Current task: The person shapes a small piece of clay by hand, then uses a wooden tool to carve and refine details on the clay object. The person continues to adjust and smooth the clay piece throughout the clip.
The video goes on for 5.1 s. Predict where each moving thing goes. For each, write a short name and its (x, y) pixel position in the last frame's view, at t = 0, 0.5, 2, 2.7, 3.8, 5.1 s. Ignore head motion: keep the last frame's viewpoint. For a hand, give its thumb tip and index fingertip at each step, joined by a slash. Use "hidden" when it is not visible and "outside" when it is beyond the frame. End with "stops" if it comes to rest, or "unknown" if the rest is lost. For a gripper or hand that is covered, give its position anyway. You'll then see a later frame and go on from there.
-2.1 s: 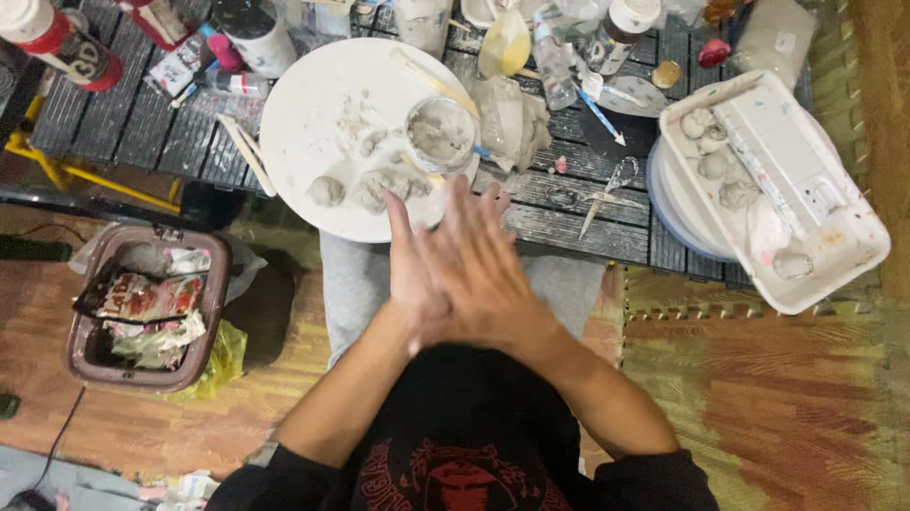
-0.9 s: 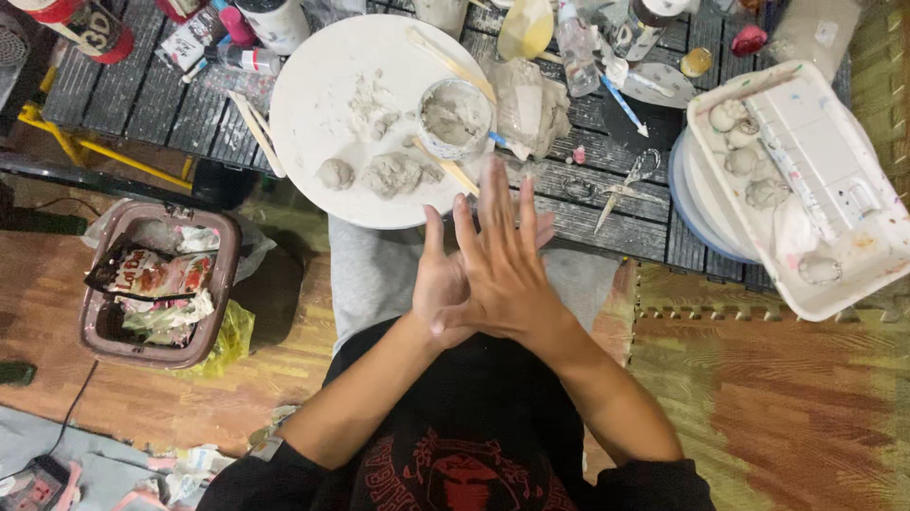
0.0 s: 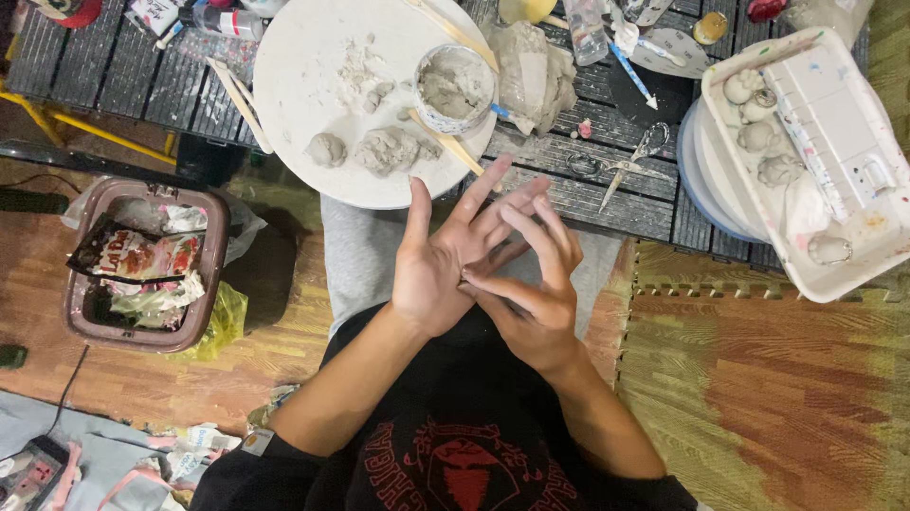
round gray clay figurine: (327, 149) (327, 149) (327, 149) (327, 149) (327, 149) (385, 268)
tiny gray clay piece: (462, 280) (507, 302) (518, 318) (500, 313) (415, 284) (401, 278)
left hand: (409, 181)/(511, 159) (493, 305)/(504, 298) (511, 324)/(520, 303) (489, 326)/(499, 298) (404, 302)/(404, 261) (407, 306)/(384, 249)
right hand: (465, 292)/(471, 279) (498, 322)/(518, 309) (530, 323)/(521, 316) (511, 320)/(507, 309) (430, 282)/(416, 274) (412, 291)/(426, 216)

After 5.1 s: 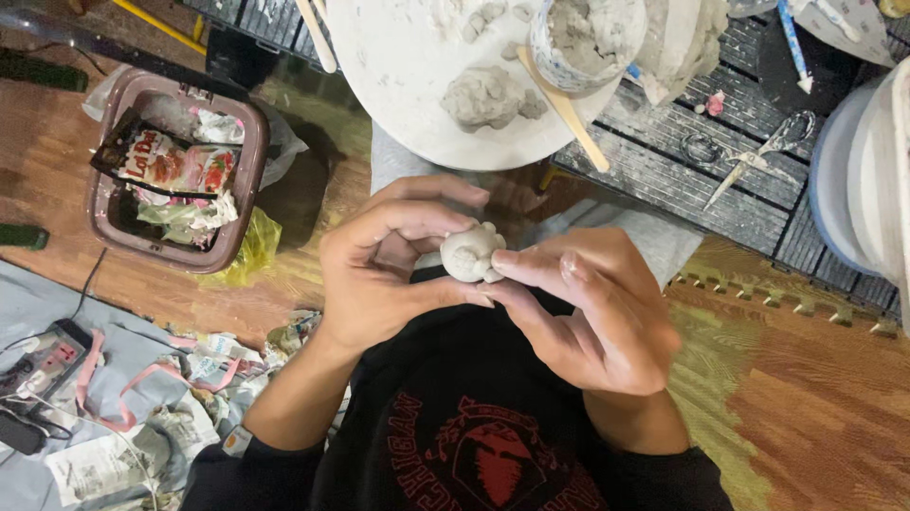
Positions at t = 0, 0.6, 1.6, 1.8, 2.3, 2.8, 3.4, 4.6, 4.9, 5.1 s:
round gray clay figurine: (471, 254) (471, 265) (420, 100) stops
tiny gray clay piece: hidden hidden hidden hidden hidden (523, 75) (529, 125) hidden hidden hidden
left hand: (477, 291)/(464, 223) (472, 303)/(454, 236) (424, 140)/(421, 85) (426, 136)/(424, 80) (428, 141)/(427, 88) (465, 143)/(445, 63) (526, 144)/(527, 106) (493, 95)/(606, 73) (516, 109)/(615, 85) (485, 110)/(586, 77)
right hand: (490, 280)/(563, 222) (484, 304)/(542, 256) (494, 100)/(490, 64) (497, 104)/(487, 72) (501, 105)/(509, 89) (528, 91)/(538, 55) (539, 119)/(528, 102) (528, 211)/(567, 172) (528, 238)/(587, 141) (467, 314)/(536, 155)

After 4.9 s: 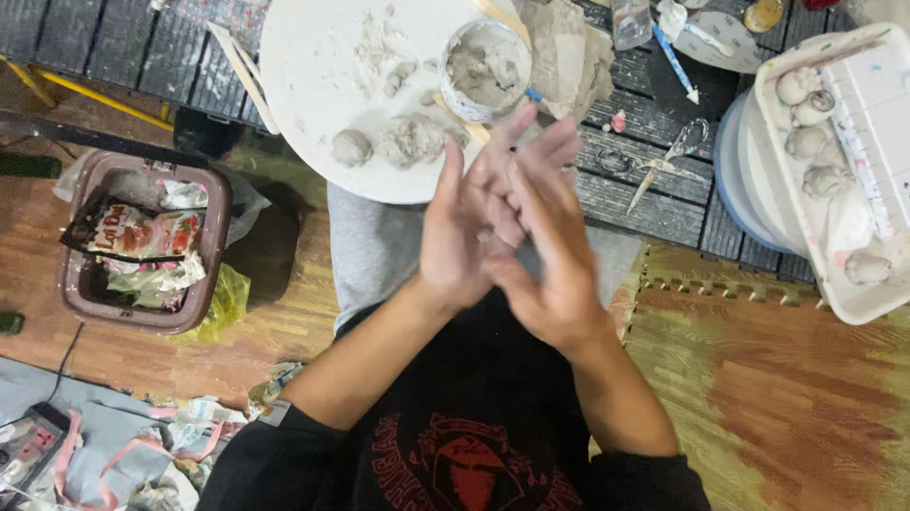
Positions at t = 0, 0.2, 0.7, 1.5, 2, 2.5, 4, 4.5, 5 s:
tiny gray clay piece: hidden hidden hidden hidden (481, 257) (481, 252) (504, 344) (520, 329) (522, 311)
left hand: (443, 146)/(529, 116) (417, 150)/(505, 112) (413, 182)/(527, 135) (420, 177)/(517, 141) (444, 164)/(552, 187) (438, 156)/(550, 160) (496, 348)/(506, 324) (506, 326)/(516, 323) (510, 306)/(526, 306)
right hand: (467, 257)/(503, 165) (422, 336)/(457, 182) (386, 352)/(475, 175) (425, 329)/(459, 177) (516, 262)/(496, 154) (487, 256)/(490, 240) (508, 360)/(557, 283) (514, 343)/(583, 299) (521, 327)/(595, 278)

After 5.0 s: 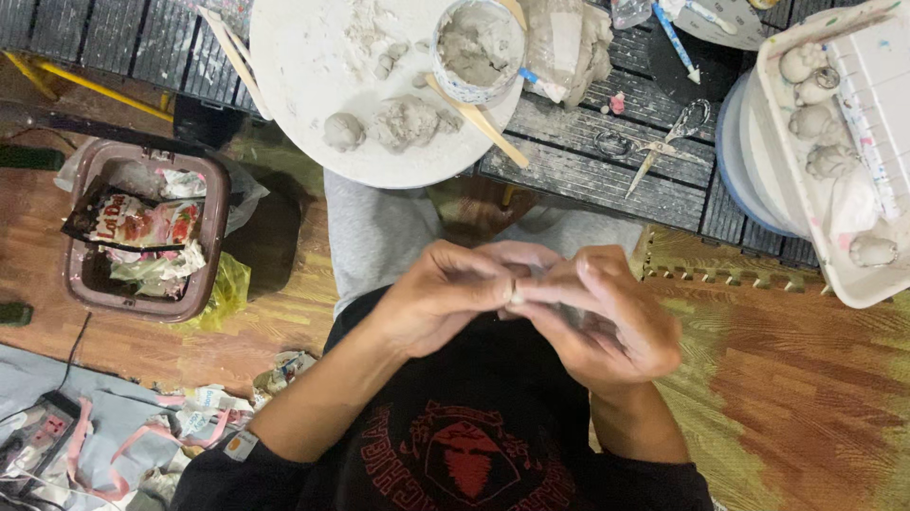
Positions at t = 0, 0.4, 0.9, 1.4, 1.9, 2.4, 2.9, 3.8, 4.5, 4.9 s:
round gray clay figurine: (343, 131) (343, 131) (343, 131) (323, 155) (346, 118) stops
tiny gray clay piece: (516, 295) (502, 282) (496, 248) (499, 281) (502, 274) (498, 316) (497, 324) hidden (502, 311) (491, 304)
left hand: (504, 291)/(521, 290) (493, 286)/(501, 277) (371, 177)/(331, 91) (355, 193)/(334, 133) (362, 152)/(343, 107) (401, 250)/(401, 238) (483, 328)/(497, 316) (478, 321)/(489, 303) (482, 310)/(494, 306) (474, 299)/(487, 295)
right hand: (515, 311)/(588, 260) (501, 292)/(543, 245) (506, 258)/(509, 244) (516, 279)/(521, 256) (511, 280)/(514, 263) (496, 335)/(534, 285) (492, 333)/(542, 266) (484, 321)/(556, 269) (496, 329)/(500, 303) (488, 314)/(488, 295)

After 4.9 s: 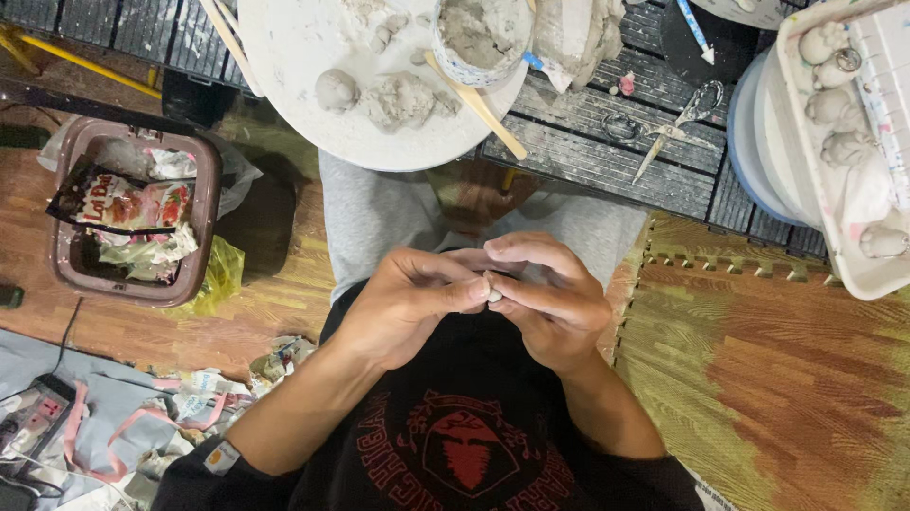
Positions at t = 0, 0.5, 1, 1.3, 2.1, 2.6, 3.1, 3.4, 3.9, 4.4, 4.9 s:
round gray clay figurine: (336, 89) (336, 89) (324, 90) (416, 247) (432, 265) (443, 261) (448, 271) (463, 286) (457, 293) (462, 292) (474, 313)
tiny gray clay piece: (492, 292) (508, 265) (491, 238) (475, 262) (470, 277) hidden hidden hidden hidden hidden hidden
left hand: (475, 287)/(488, 283) (344, 153)/(296, 40) (347, 133)/(337, 70) (422, 282)/(442, 208) (448, 296)/(477, 235) (454, 291)/(482, 238) (462, 291)/(492, 250) (458, 280)/(502, 251) (441, 321)/(483, 254) (447, 325)/(484, 253) (448, 349)/(491, 273)
right hand: (489, 303)/(490, 283) (515, 275)/(512, 248) (496, 247)/(497, 224) (480, 270)/(489, 248) (456, 302)/(471, 275) (462, 320)/(482, 270) (481, 341)/(504, 296) (477, 348)/(502, 310) (465, 360)/(494, 314) (451, 370)/(492, 305) (493, 357)/(506, 339)

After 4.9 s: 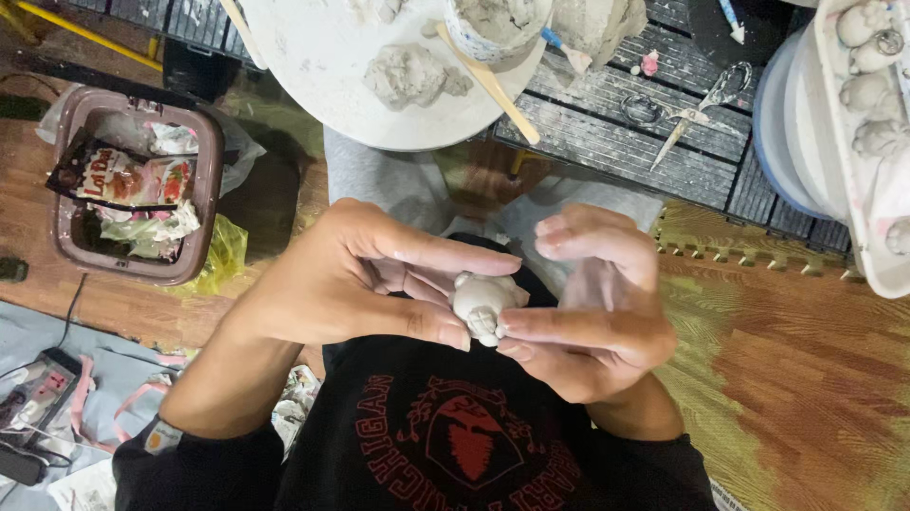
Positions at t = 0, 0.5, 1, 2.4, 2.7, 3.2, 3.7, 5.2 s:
round gray clay figurine: (486, 304) (487, 310) (492, 326) (494, 321) (492, 330) (476, 302) (465, 277) (487, 275)
flat wooden sculpting tool: (488, 81) (488, 81) (488, 81) (488, 81) (488, 81) (488, 81) (488, 81) (619, 375)
left hand: (455, 338)/(502, 260) (454, 333)/(501, 262) (460, 338)/(517, 285) (468, 347)/(529, 299) (474, 366)/(531, 308) (482, 330)/(511, 296) (477, 314)/(500, 262) (496, 323)/(508, 246)
right hand: (501, 347)/(515, 329) (496, 391)/(515, 328) (512, 370)/(520, 341) (538, 360)/(543, 309) (507, 359)/(524, 323) (577, 231)/(585, 211) (501, 142)/(546, 73) (628, 402)/(618, 373)

